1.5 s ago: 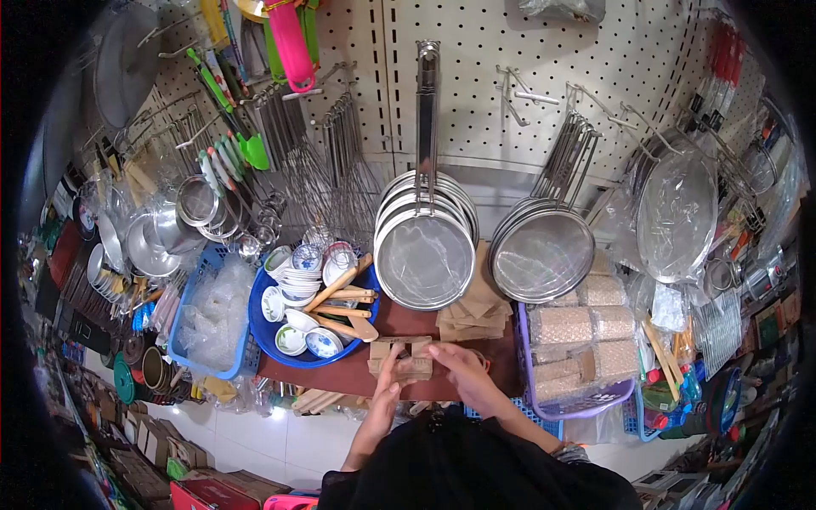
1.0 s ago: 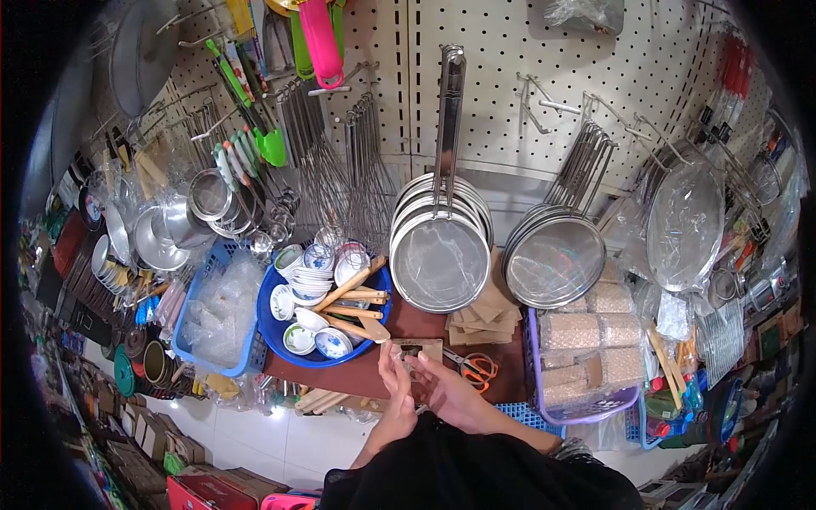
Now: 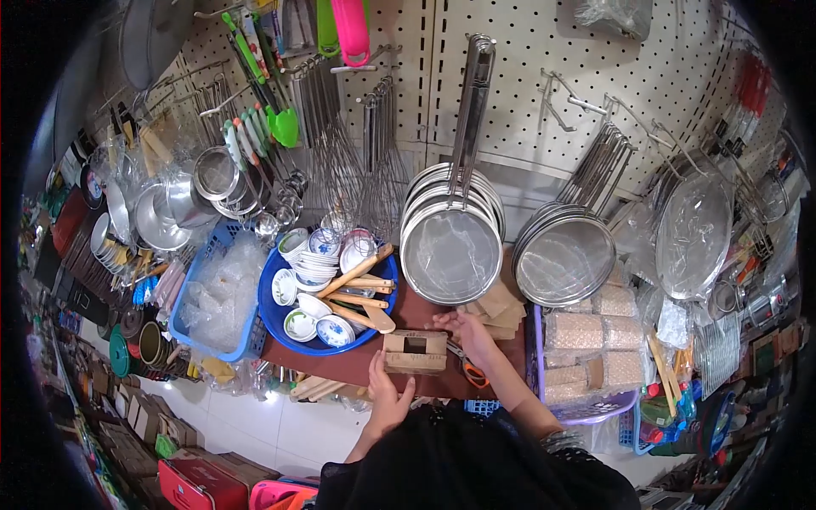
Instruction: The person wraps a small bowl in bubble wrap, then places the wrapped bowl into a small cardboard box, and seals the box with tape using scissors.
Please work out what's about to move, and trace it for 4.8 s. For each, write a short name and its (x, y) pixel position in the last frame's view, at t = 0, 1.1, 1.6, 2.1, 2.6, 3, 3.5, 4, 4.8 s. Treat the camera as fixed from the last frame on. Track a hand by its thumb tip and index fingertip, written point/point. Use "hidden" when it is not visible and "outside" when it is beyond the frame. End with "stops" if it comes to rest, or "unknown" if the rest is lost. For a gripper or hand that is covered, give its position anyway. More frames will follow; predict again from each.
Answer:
left hand: (411, 380)/(380, 351) (422, 387)/(392, 347) (422, 389)/(402, 349) (421, 388)/(417, 357) (431, 397)/(414, 354) (430, 399)/(419, 359) stops
right hand: (459, 310)/(441, 321) (447, 346)/(433, 354) (449, 345)/(437, 359) (446, 349)/(433, 358) (451, 350)/(438, 359) (449, 352)/(439, 359) (447, 364)/(441, 376) (442, 371)/(438, 378) (438, 379)/(445, 376)

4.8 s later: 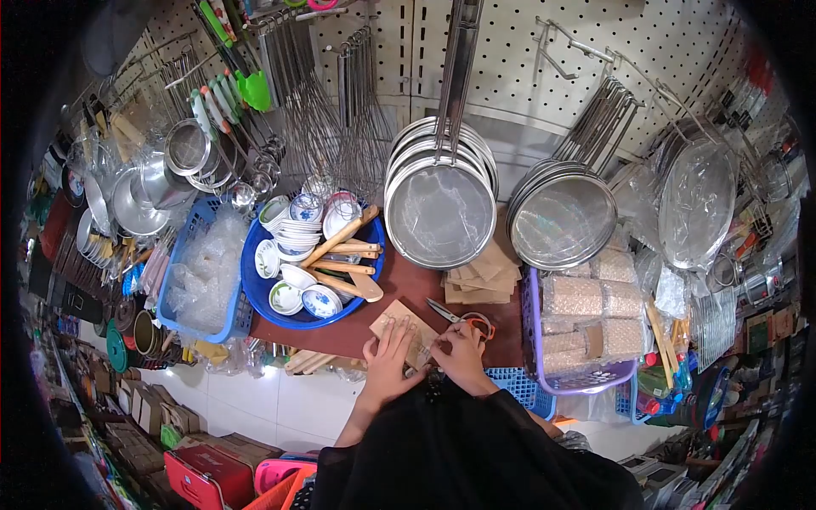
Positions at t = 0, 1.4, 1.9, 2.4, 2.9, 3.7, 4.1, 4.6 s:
small cardboard box: (405, 334) (407, 336) (405, 335) (407, 335) (407, 334) (407, 335) (413, 337) (426, 333)
right hand: (431, 349)/(438, 345) (426, 351)/(443, 339) (430, 344)/(443, 332) (432, 342)/(441, 333) (421, 353)/(442, 332) (456, 333)/(446, 340) (450, 333)/(431, 343) (450, 360)/(456, 314)

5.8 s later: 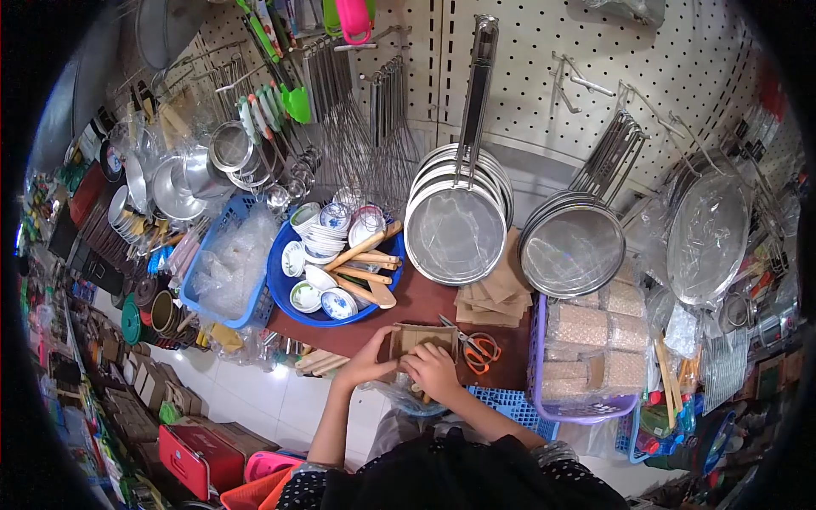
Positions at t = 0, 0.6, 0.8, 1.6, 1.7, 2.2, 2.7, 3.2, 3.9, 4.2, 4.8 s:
small red floral bowl: hidden hidden hidden hidden hidden hidden hidden hidden (320, 281) (314, 281) (346, 287)
left hand: (397, 365)/(398, 331) (404, 372)/(400, 318) (400, 376)/(401, 317) (398, 359)/(375, 312) (390, 354)/(371, 318) (301, 322)/(301, 309) (255, 293)/(257, 283) (292, 270)/(296, 269) (305, 280)/(303, 290) (299, 286)/(298, 277) (321, 290)/(321, 288)
right hand: (406, 369)/(406, 361) (418, 367)/(418, 357) (431, 371)/(434, 333) (425, 372)/(437, 315) (424, 366)/(440, 314) (400, 320)/(402, 311) (310, 296)/(311, 290) (333, 274)/(341, 301) (317, 283)/(320, 301) (305, 286)/(320, 301) (351, 298)/(354, 300)

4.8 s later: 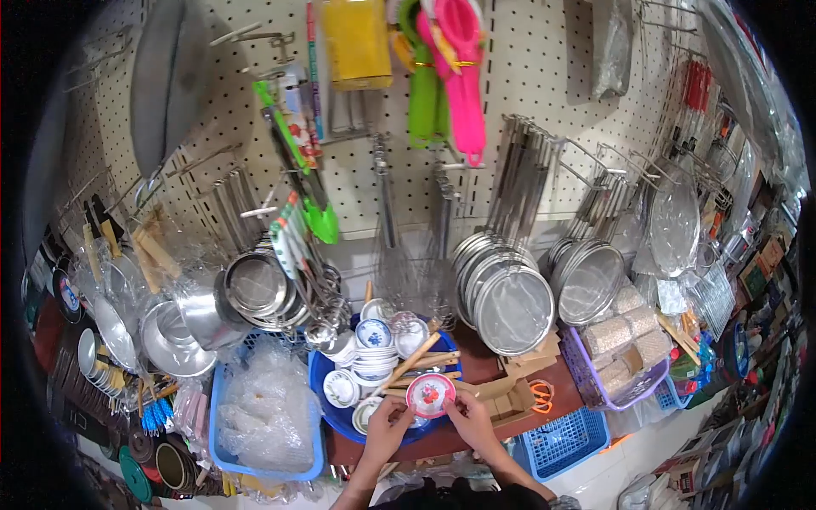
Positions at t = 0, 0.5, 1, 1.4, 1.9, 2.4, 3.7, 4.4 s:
small red floral bowl: (430, 395) (509, 385) (497, 392) (496, 402) (494, 407) stops
left hand: (412, 408)/(409, 407) (500, 397)/(496, 398) (488, 399)/(482, 399) (481, 409)/(477, 407) (482, 419)/(479, 415) (483, 410)/(483, 405) (365, 411)/(351, 405) (363, 406)/(357, 411)
right hand: (445, 402)/(445, 403) (527, 384)/(524, 381) (514, 386)/(515, 381) (514, 392)/(516, 390) (513, 398)/(512, 397) (512, 404)/(512, 400) (388, 415)/(394, 407) (394, 404)/(398, 402)

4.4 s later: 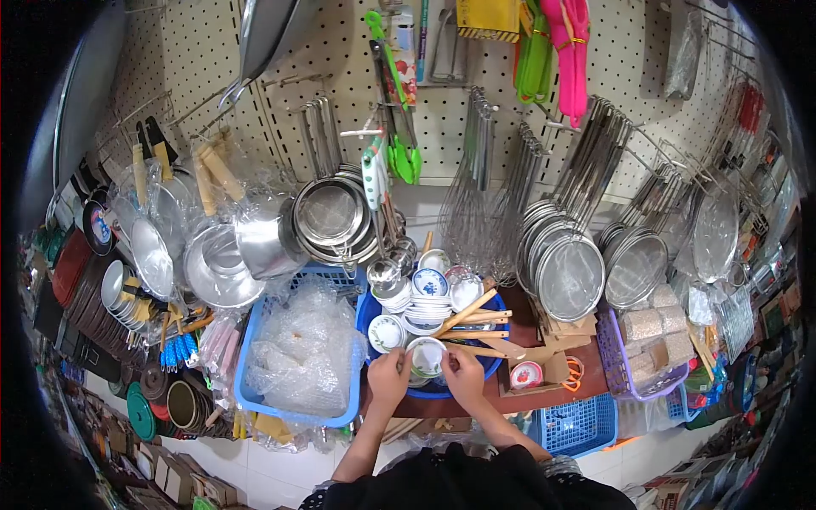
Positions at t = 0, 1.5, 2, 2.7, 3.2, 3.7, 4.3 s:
small white bowl with green pattern: (426, 357) (531, 372) stops
small white bowl with green pattern: hidden (415, 368) (415, 368) (415, 368) (416, 367) (415, 367) (431, 363)
left hand: (411, 354)/(404, 358) (520, 371)/(516, 374) (516, 382)/(513, 381) (415, 373)/(408, 370) (405, 365)/(395, 361) (404, 362)/(396, 358) (415, 367)/(411, 375)
right hand: (443, 354)/(447, 353) (549, 370)/(552, 363) (548, 375)/(550, 369) (480, 375)/(485, 370) (429, 362)/(437, 354) (431, 362)/(436, 355) (449, 358)/(453, 357)

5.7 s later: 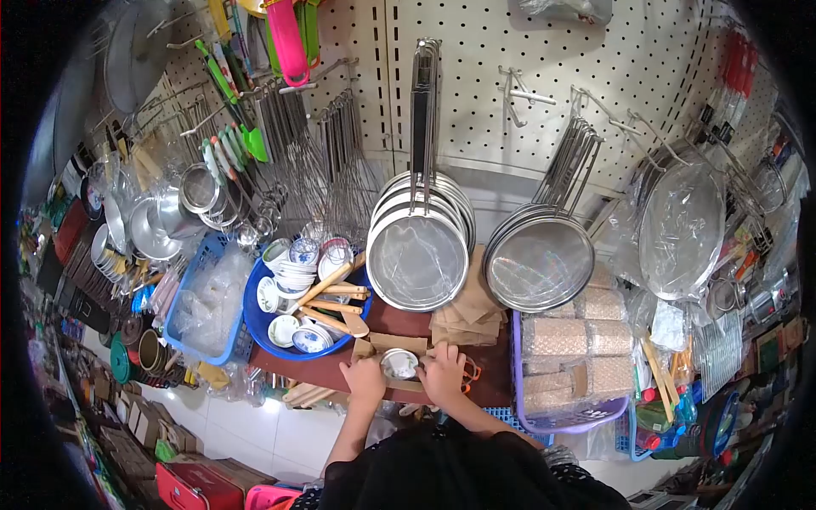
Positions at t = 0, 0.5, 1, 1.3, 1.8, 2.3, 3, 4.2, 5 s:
roll of clear tape: hidden hidden hidden hidden hidden hidden hidden (449, 362) (397, 336)
left hand: (379, 368)/(380, 361) (344, 363)/(345, 359) (364, 350)/(373, 339) (377, 361)/(374, 345) (378, 364)/(373, 344) (376, 368)/(379, 360) (380, 369)/(380, 360) (387, 379)/(382, 361) (391, 352)/(405, 348)
right hand: (418, 369)/(423, 362) (448, 359)/(448, 350) (421, 364)/(427, 344) (417, 370)/(425, 346) (418, 373)/(423, 344) (416, 377)/(415, 356) (408, 374)/(416, 355) (449, 373)/(455, 372) (404, 368)/(411, 360)

